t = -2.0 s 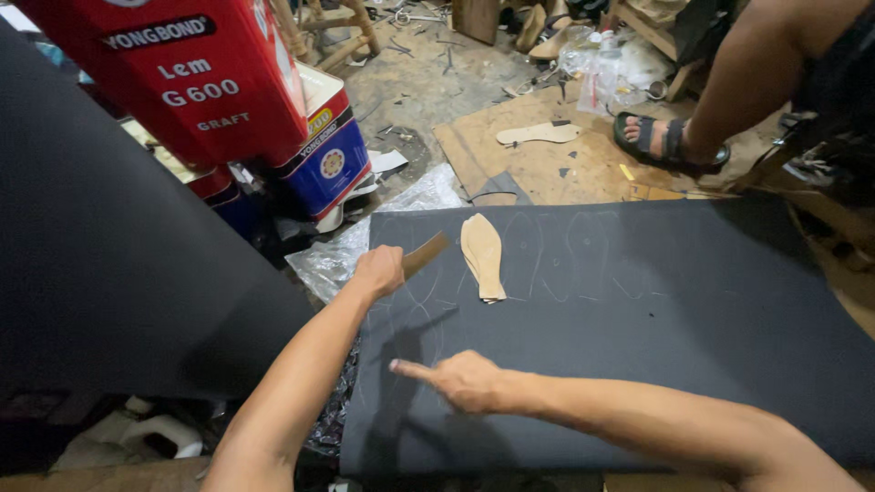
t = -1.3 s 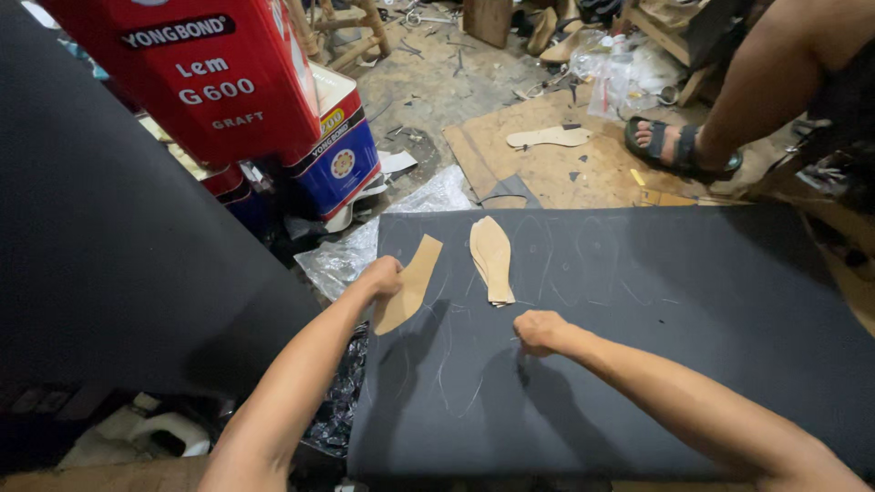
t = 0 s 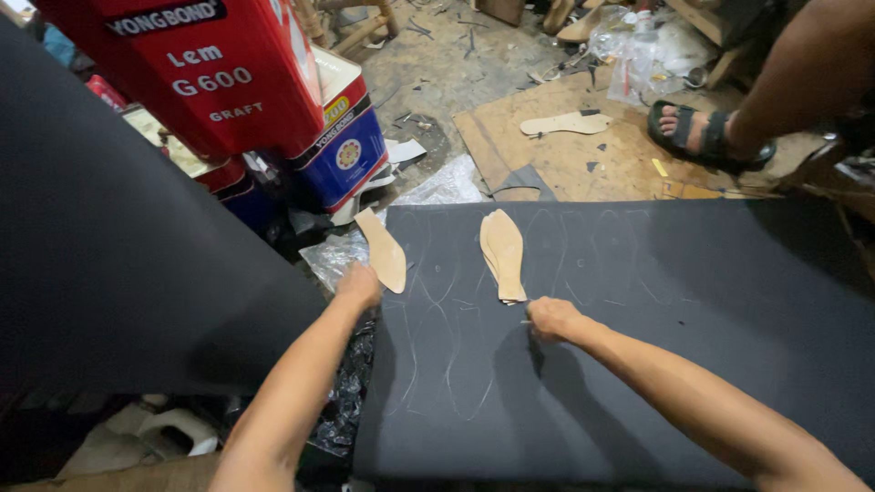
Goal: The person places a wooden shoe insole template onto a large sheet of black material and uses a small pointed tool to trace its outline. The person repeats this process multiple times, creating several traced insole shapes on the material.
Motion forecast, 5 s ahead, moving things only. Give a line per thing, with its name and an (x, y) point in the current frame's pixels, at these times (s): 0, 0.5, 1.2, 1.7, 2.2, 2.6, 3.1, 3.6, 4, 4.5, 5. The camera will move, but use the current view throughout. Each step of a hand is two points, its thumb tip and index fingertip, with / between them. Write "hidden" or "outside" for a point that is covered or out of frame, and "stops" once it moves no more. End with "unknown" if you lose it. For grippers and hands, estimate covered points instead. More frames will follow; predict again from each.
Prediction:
tan wooden insole template: (505, 253) (504, 250) (459, 246) (432, 249) (446, 253) (465, 281) (508, 287) (506, 312) (525, 329) stops
tan wooden insole template: hidden hidden (454, 249) (428, 256) (423, 245) (425, 254) stops
tan wooden insole template: hidden hidden (465, 262) (465, 260) (465, 260) (465, 260) (465, 260) (465, 260) (465, 260) (445, 239) (444, 232)
small thin pointed tracing tool: (526, 321) hidden hidden hidden hidden hidden (533, 294) (529, 323) hidden hidden hidden
left hand: (375, 283)/(369, 274) (381, 316)/(378, 307) (447, 304)/(447, 289) (436, 280)/(444, 278) (434, 252)/(456, 271) (458, 266)/(466, 274) (427, 371)/(431, 357) (505, 353)/(504, 339) (492, 336)/(494, 316) (470, 291)/(470, 276) (484, 310)/(468, 284)
right hand: (536, 327)/(538, 322) (495, 293)/(528, 264) (460, 279)/(480, 259) (436, 285)/(455, 281) (482, 271)/(479, 268) (500, 261)/(490, 252) (517, 317)/(526, 316) (513, 341)/(516, 340) (532, 330)/(528, 337) stops

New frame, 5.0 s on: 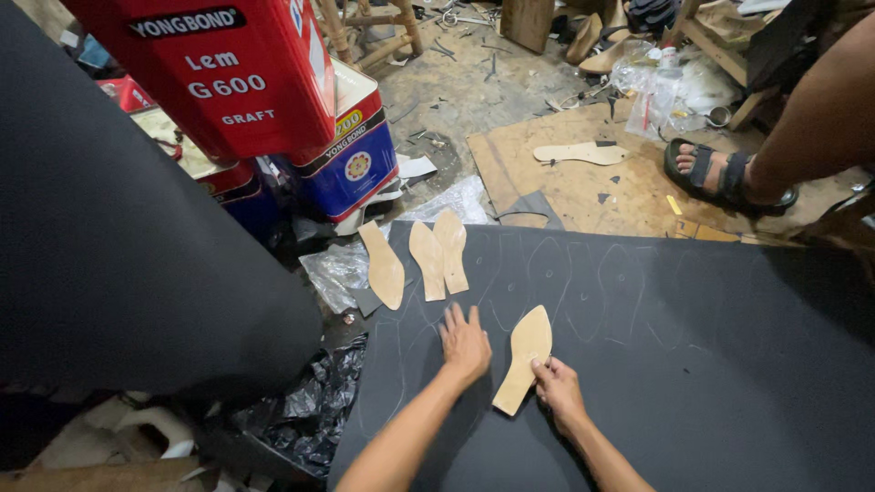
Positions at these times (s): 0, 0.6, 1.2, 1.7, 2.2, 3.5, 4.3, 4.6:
tan wooden insole template: (525, 357) (510, 377) (490, 407) (494, 406) (497, 406) (497, 408) (491, 400) (493, 397)
small thin pointed tracing tool: hidden hidden (530, 367) (532, 369) (533, 371) (532, 374) (498, 379) (470, 426)
left hand: (485, 333)/(471, 305) (502, 438)/(486, 404) (510, 450)/(497, 437) (502, 453)/(491, 442) (500, 455)/(489, 441) (499, 456)/(494, 438) (538, 427)/(521, 406) (560, 442)/(543, 413)
right hand: (535, 360)/(531, 370) (522, 358)/(518, 363) (508, 380)/(512, 379) (511, 382)/(522, 383) (511, 384)/(522, 385) (510, 385)/(522, 387) (504, 359)/(497, 374) (470, 417)/(474, 421)

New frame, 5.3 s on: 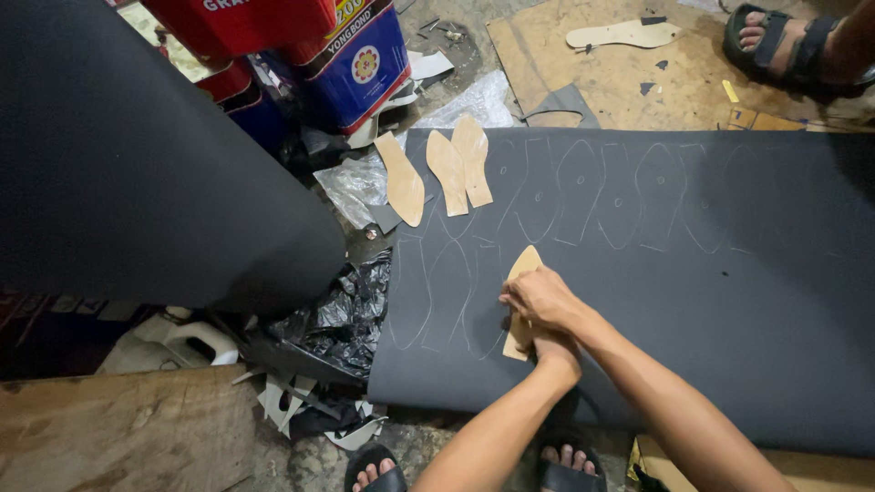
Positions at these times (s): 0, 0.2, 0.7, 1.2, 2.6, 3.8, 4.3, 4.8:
tan wooden insole template: (522, 301) (522, 301) (522, 301) (522, 301) (531, 296) (574, 306) stops
small thin pointed tracing tool: (505, 295) (503, 274) (537, 238) (550, 288) (576, 300) (593, 285) stops
left hand: (566, 345)/(554, 320) (555, 341)/(545, 316) (552, 321)/(541, 299) (540, 303)/(532, 276) (542, 329)/(499, 271) (574, 355)/(556, 327) stops
right hand: (503, 299)/(509, 296) (509, 277)/(509, 273) (535, 233)/(538, 234) (551, 286)/(555, 290) (570, 301)/(565, 319) (572, 287)/(579, 283) stops

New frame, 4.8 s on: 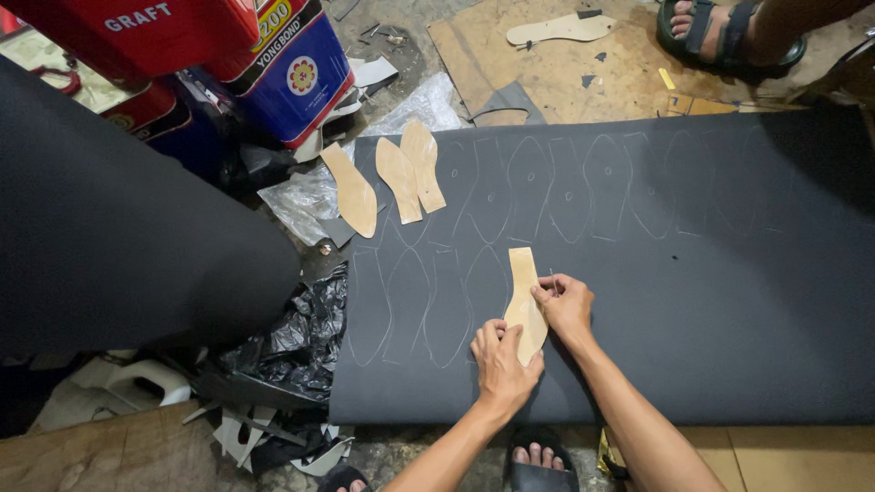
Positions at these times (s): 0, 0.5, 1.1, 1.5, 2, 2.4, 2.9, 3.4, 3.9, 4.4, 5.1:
small thin pointed tracing tool: (552, 279) (528, 300) (506, 333) (511, 275) (516, 244) (536, 244) (544, 298) (520, 347) (532, 351) (520, 344) (554, 314)
left hand: (539, 356)/(519, 328) (556, 367)/(546, 348) (565, 367)/(564, 339) (556, 343)/(549, 339) (556, 332)/(542, 308) (549, 328)/(536, 307) (537, 304)/(538, 285) (531, 297)/(533, 276) (532, 300)/(534, 275) (530, 298)/(532, 276) (537, 305)/(534, 284)
right hand: (535, 288)/(541, 282) (527, 279)/(524, 293) (503, 322)/(511, 320) (511, 267)/(528, 274) (518, 241)/(519, 238) (536, 239)/(539, 238) (542, 296)/(554, 306) (523, 348)/(525, 353) (535, 350)/(534, 351) (526, 345)/(522, 345) (560, 311)/(558, 308)

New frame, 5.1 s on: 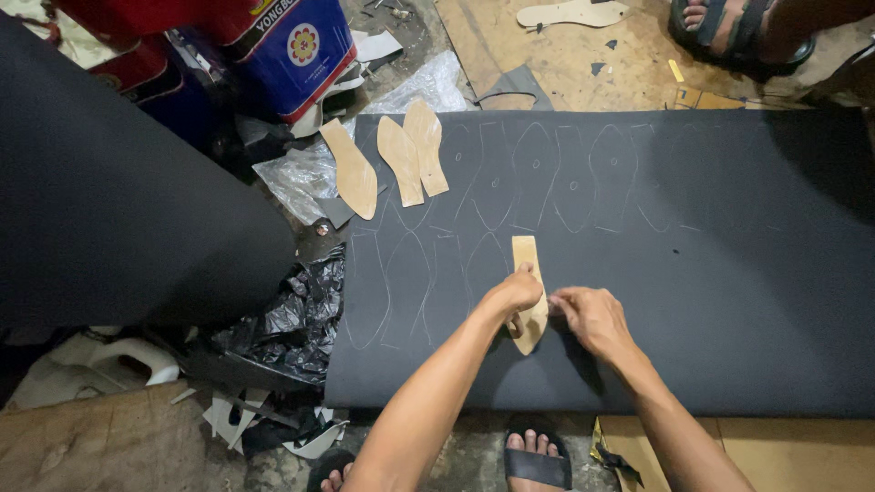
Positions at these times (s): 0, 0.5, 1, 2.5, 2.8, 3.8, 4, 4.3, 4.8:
tan wooden insole template: (529, 297) (558, 262) (574, 288) (568, 292) stops
small thin pointed tracing tool: (551, 302) (570, 278) (594, 257) (591, 260) (590, 256) (546, 327) (550, 293) (548, 254) (570, 233)
left hand: (533, 292)/(530, 272) (534, 282)/(533, 271) (568, 336)/(531, 287) (565, 359)/(560, 328) (556, 356)/(563, 338) (595, 388)/(595, 357) (589, 370)/(579, 358) (579, 336)/(573, 323) (575, 327)/(567, 301)
right hand: (557, 299)/(555, 296) (572, 277)/(557, 295) (572, 270)/(574, 263) (572, 272)/(579, 268) (573, 276)/(584, 271) (549, 318)/(557, 322) (552, 286)/(553, 289) (549, 252)/(551, 252) (574, 228)/(571, 229)

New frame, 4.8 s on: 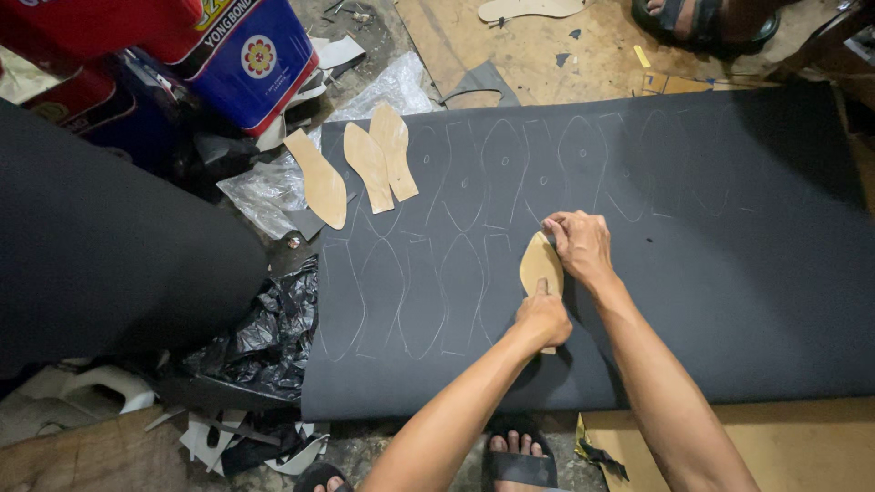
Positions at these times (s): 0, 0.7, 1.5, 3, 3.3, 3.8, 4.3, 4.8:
tan wooden insole template: (543, 286) (543, 286) (543, 286) (560, 226) (566, 224) (549, 214) (562, 213) (610, 235)
small thin pointed tracing tool: (545, 227) (562, 316) (564, 328) (622, 289) (623, 287) (614, 275) (628, 276) (668, 314)
left hand: (559, 320)/(550, 295) (553, 303)/(546, 266) (544, 306)/(542, 274) (538, 297)/(542, 290) (533, 297)/(542, 287) (533, 288)/(538, 278) (550, 252)/(554, 250) (591, 271)/(595, 269)
right hand: (549, 221)/(547, 222) (563, 316)/(568, 319) (573, 318)/(571, 327) (579, 288)/(575, 290) (581, 285)/(577, 288) (570, 275)/(567, 278) (583, 278)/(579, 280) (623, 304)/(612, 308)

